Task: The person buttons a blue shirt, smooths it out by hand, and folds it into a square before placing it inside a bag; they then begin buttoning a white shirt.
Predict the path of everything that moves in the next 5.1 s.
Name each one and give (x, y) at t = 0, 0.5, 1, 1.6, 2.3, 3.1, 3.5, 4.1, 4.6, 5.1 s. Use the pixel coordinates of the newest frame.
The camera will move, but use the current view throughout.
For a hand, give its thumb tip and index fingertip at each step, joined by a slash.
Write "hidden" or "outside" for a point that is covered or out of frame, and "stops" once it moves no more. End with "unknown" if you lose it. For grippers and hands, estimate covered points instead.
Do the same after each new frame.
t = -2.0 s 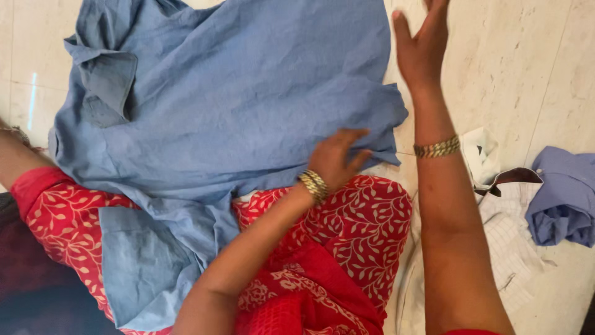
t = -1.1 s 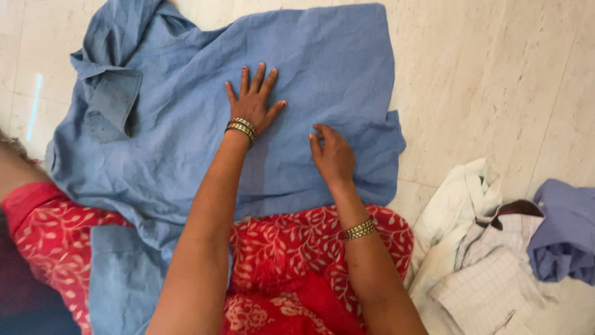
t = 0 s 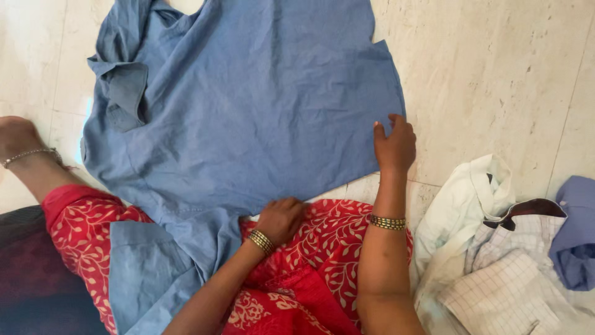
blue long-sleeved shirt: (242, 107) (248, 85) (256, 82) (263, 83) (261, 82) (269, 90) (255, 97) (245, 88) stops
left hand: (304, 220)/(310, 209) (360, 43)/(351, 37) (312, 21)/(316, 18) (376, 105)/(369, 66) (396, 97)/(390, 61) (397, 99)/(391, 66) (401, 113)/(407, 95) (215, 164)/(190, 144) (194, 117)/(162, 94) (194, 156)/(163, 136)
right hand: (376, 123)/(390, 116) (342, 122)/(353, 118) (348, 117)/(360, 108) (408, 123)/(415, 117) (396, 153)/(406, 154) (415, 140)/(425, 133) (403, 134)/(420, 124) (310, 130)/(315, 102) (312, 97)/(334, 67) (315, 98)/(340, 70)

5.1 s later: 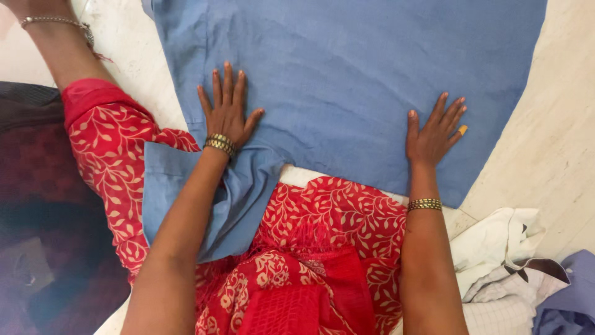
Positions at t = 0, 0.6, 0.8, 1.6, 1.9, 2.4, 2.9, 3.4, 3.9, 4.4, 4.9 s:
left hand: (262, 110)/(238, 73) (259, 146)/(231, 111) (288, 154)/(279, 114) (283, 158)/(277, 120) (284, 156)/(277, 118) (283, 156)/(276, 119) (288, 158)/(280, 119) (287, 156)/(280, 119) (288, 159)/(280, 122) (282, 158)/(277, 123) (277, 113)/(271, 85)
right hand: (410, 110)/(447, 94) (382, 122)/(414, 97) (382, 123)/(414, 97) (387, 121)/(419, 97) (347, 123)/(375, 91) (462, 107)/(499, 99) (295, 150)/(312, 110) (459, 129)/(497, 133) (330, 136)/(359, 108) (411, 125)/(448, 118) (407, 127)/(445, 120)

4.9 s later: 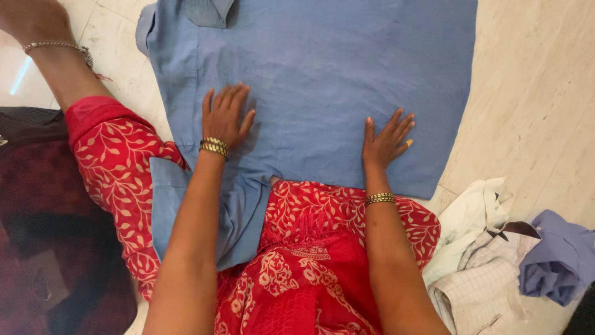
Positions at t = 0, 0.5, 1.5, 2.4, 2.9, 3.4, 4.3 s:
blue long-sleeved shirt: (311, 74) (311, 74) (311, 74) (311, 74) (311, 74) (311, 74) (328, 123)
left hand: (252, 113)/(244, 86) (257, 87)/(238, 51) (256, 87)/(236, 51) (255, 86)/(234, 51) (255, 88)/(235, 52) (246, 105)/(225, 67) (161, 228)/(158, 223)
right hand: (371, 120)/(403, 113) (322, 100)/(351, 78) (305, 100)/(333, 69) (336, 110)/(368, 84) (376, 108)/(409, 94) (433, 148)/(461, 151) (436, 182)/(439, 187)

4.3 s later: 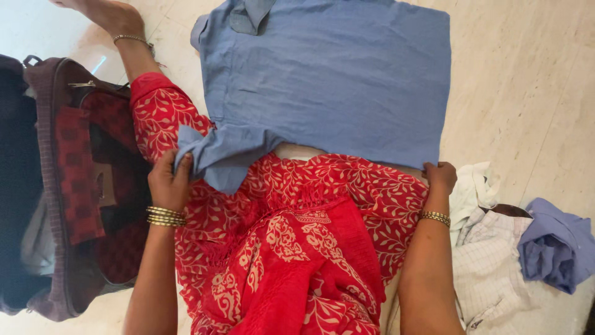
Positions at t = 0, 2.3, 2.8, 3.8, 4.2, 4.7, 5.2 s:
blue long-sleeved shirt: (321, 79) (328, 68) (320, 64) (314, 66) (314, 75) stops
right hand: (425, 164)/(429, 170) (417, 92)/(432, 89) (428, 116)/(443, 115) (443, 137)/(448, 142) (441, 138)/(448, 141) (303, 98)/(317, 77) (401, 91)/(428, 85)

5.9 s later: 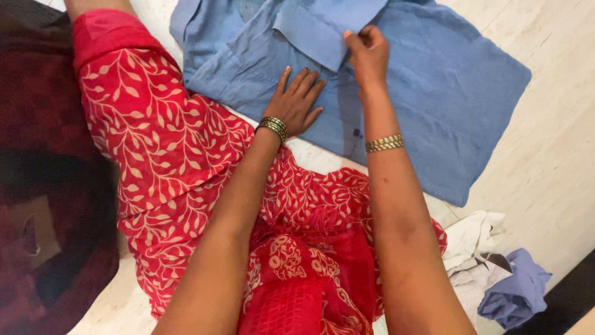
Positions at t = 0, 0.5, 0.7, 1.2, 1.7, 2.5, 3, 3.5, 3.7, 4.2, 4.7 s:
blue long-sleeved shirt: (344, 88) (344, 85) (340, 81) (342, 74) (337, 72) (367, 77) stops
left hand: (320, 107)/(320, 77) (315, 110)/(315, 84) (312, 111)/(308, 87) (314, 106)/(312, 86) (313, 109)/(312, 85) (361, 117)/(375, 104) (360, 120)/(371, 81) (360, 119)/(371, 81) (356, 118)/(368, 81) (291, 97)/(292, 58) (279, 99)/(279, 60)
right hand: (349, 31)/(354, 33) (511, 208)/(534, 192) (544, 227)/(546, 212) (451, 189)/(464, 181) (465, 190)/(478, 189) (418, 148)/(429, 131) (361, 117)/(389, 94) (434, 128)/(470, 119) (422, 134)/(461, 121) (424, 134)/(459, 126) (375, 120)/(411, 102)

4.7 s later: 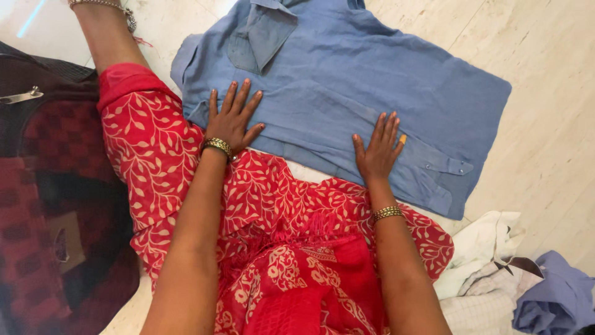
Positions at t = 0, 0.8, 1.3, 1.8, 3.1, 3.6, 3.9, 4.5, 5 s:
blue long-sleeved shirt: (339, 102) (357, 96) (355, 86) (358, 91) (369, 185) (324, 143) (335, 130) (324, 131) (338, 133)
left hand: (263, 125)/(259, 92) outside outside outside (285, 222)/(288, 197) (281, 118)/(257, 92) (206, 90)/(213, 84) (215, 46)/(210, 46) (336, 121)/(342, 95)
right hand: (355, 135)/(386, 115) (511, 99)/(530, 85) (508, 93)/(522, 87) (509, 101)/(516, 96) (408, 220)/(414, 200) (283, 279)/(285, 263) (376, 198)/(381, 184) (468, 161)/(474, 160) (401, 130)/(425, 112)

